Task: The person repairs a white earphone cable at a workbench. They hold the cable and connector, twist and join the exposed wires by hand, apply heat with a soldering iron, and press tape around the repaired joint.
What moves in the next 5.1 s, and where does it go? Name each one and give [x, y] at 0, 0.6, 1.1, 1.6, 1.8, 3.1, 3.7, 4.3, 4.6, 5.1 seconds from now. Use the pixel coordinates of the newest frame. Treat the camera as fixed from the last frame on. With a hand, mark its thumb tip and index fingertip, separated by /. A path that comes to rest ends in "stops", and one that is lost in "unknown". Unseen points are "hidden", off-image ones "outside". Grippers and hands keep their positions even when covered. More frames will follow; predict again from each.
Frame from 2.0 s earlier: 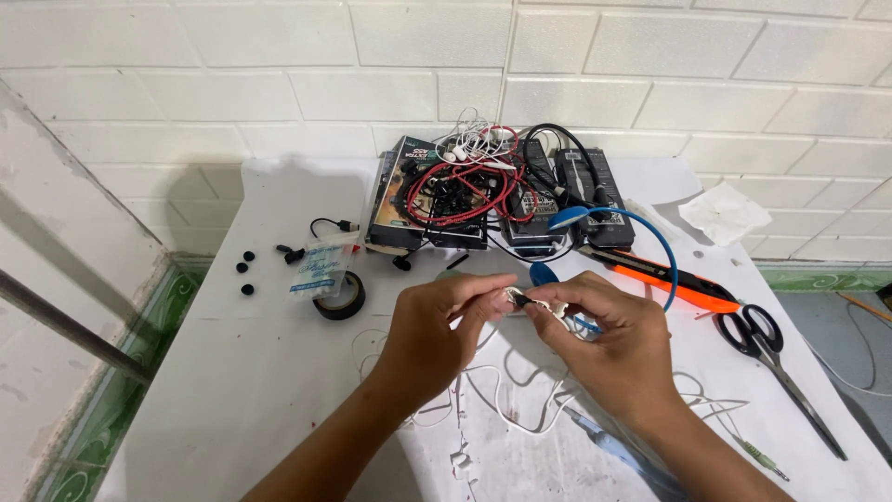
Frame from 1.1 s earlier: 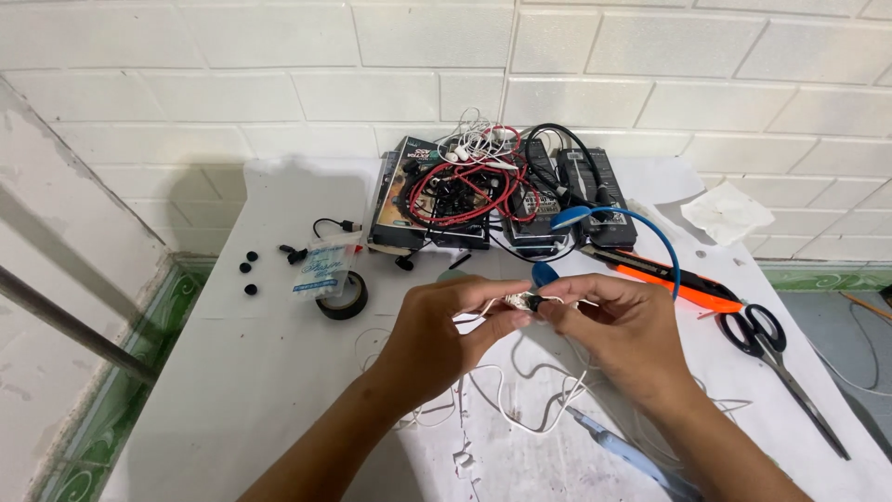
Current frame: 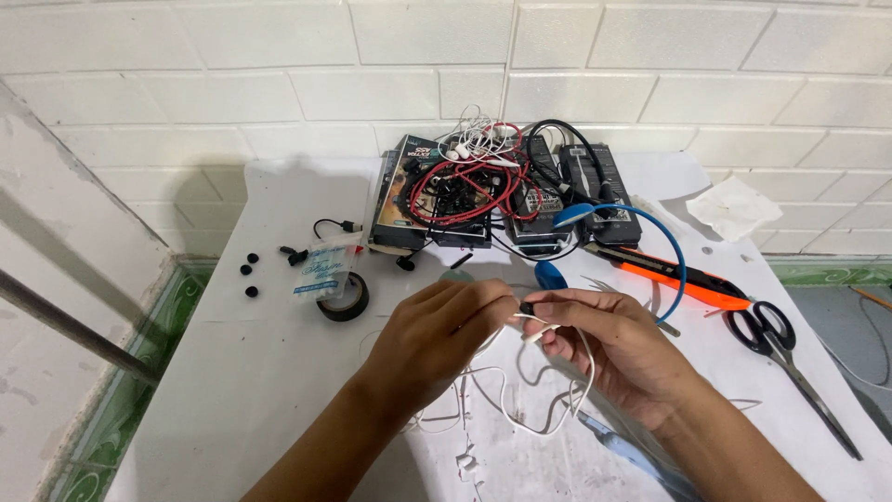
small white plastic remote cover: [541, 333] [540, 322] [544, 331] [538, 326] [537, 325] [548, 323] [533, 294] [522, 291] stops
left hand: [506, 323]/[514, 307] [492, 309]/[505, 298] [488, 306]/[501, 299] [499, 311]/[505, 294] [503, 316]/[508, 291] [523, 334]/[528, 318] [511, 318]/[518, 303] [511, 318]/[504, 256] [517, 322]/[512, 264] [517, 319]/[512, 264]
right hand: [548, 310]/[524, 299] [555, 291]/[521, 294] [546, 304]/[519, 292] [541, 300]/[525, 296] [540, 305]/[524, 298] [549, 297]/[531, 288] [545, 304]/[532, 296] stops

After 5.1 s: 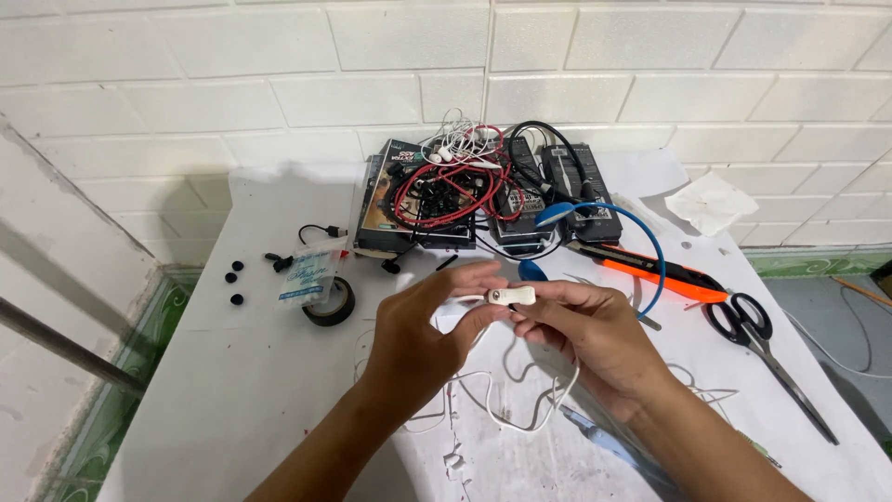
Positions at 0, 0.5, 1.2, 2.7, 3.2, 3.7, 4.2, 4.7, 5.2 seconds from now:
left hand: [503, 320]/[495, 265] [494, 310]/[484, 262] [501, 295]/[503, 286] [494, 308]/[505, 288] [496, 319]/[505, 283] [504, 322]/[507, 284] [489, 317]/[494, 288] [485, 308]/[488, 288] [493, 315]/[488, 292]
right hand: [532, 307]/[517, 289] [539, 291]/[512, 281] [523, 303]/[514, 283] [521, 310]/[507, 283] [526, 301]/[508, 295] [530, 298]/[510, 299] [528, 297]/[507, 297] [521, 306]/[504, 292] [517, 318]/[511, 282]

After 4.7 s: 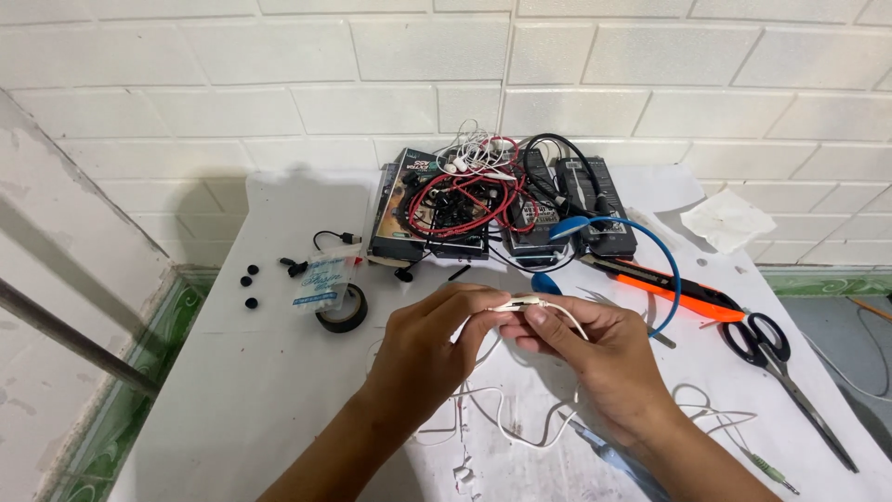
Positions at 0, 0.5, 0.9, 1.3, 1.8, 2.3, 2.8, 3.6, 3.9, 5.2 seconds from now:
left hand: [498, 319]/[502, 300] [506, 326]/[502, 304] [509, 331]/[502, 310] [509, 331]/[502, 308] [512, 332]/[509, 308] [514, 331]/[514, 304] [511, 332]/[515, 302] [518, 338]/[511, 301] [522, 337]/[513, 308] [514, 322]/[516, 300]
right hand: [533, 319]/[516, 303] [529, 330]/[524, 293] [528, 327]/[530, 290] [533, 327]/[533, 300] [535, 328]/[540, 311] [534, 330]/[535, 309] [541, 326]/[534, 308] [546, 314]/[532, 309] [547, 315]/[532, 315] [533, 330]/[525, 299]

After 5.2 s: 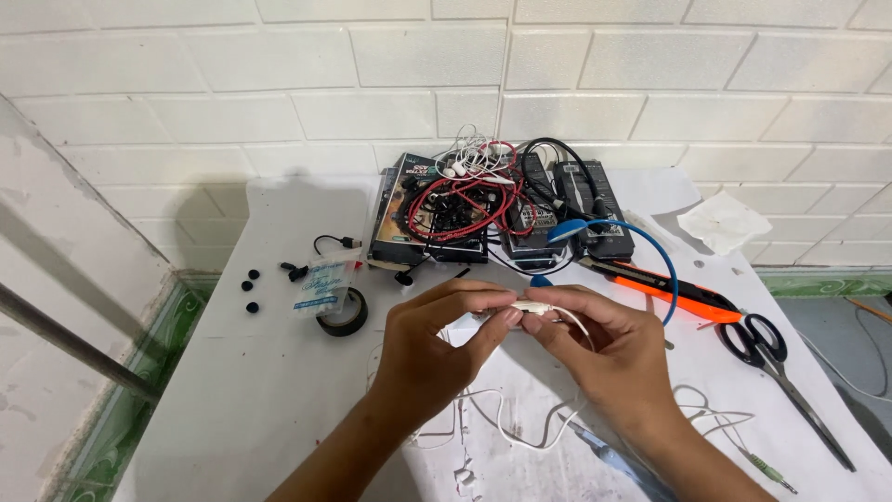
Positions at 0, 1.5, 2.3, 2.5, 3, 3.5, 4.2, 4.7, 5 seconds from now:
white earphone cable with inline remote: [527, 310] [508, 337] [508, 322] [510, 320] [517, 313] stops
small white plastic remote cover: [528, 305] [502, 298] [499, 292] [509, 297] [520, 306] stops
left hand: [512, 323]/[513, 301] [491, 317]/[510, 284] [489, 303]/[503, 276] [496, 308]/[509, 285] [499, 317]/[510, 299] [508, 323]/[515, 298] [509, 331]/[510, 300] [502, 333]/[505, 300] [501, 334]/[508, 303]
right hand: [530, 331]/[522, 300] [518, 362]/[505, 299] [521, 343]/[519, 290] [521, 340]/[520, 293] [524, 331]/[520, 293] [528, 327]/[523, 294] [533, 322]/[529, 292] [534, 323]/[528, 293] [528, 330]/[531, 295]

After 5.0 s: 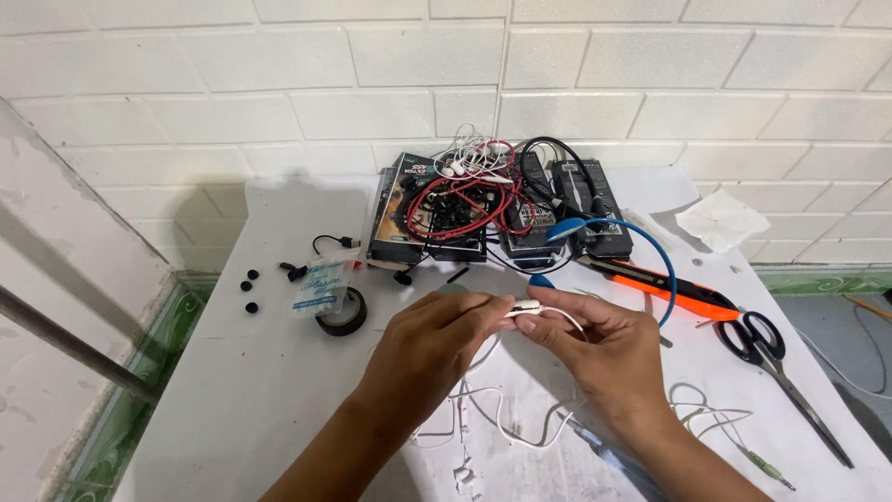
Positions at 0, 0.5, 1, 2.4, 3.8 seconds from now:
small white plastic remote cover: [525, 304] [521, 304] [517, 309] [516, 307] [508, 315]
right hand: [527, 328]/[530, 293] [529, 328]/[531, 296] [526, 331]/[528, 306] [524, 332]/[523, 295] [523, 328]/[504, 320]

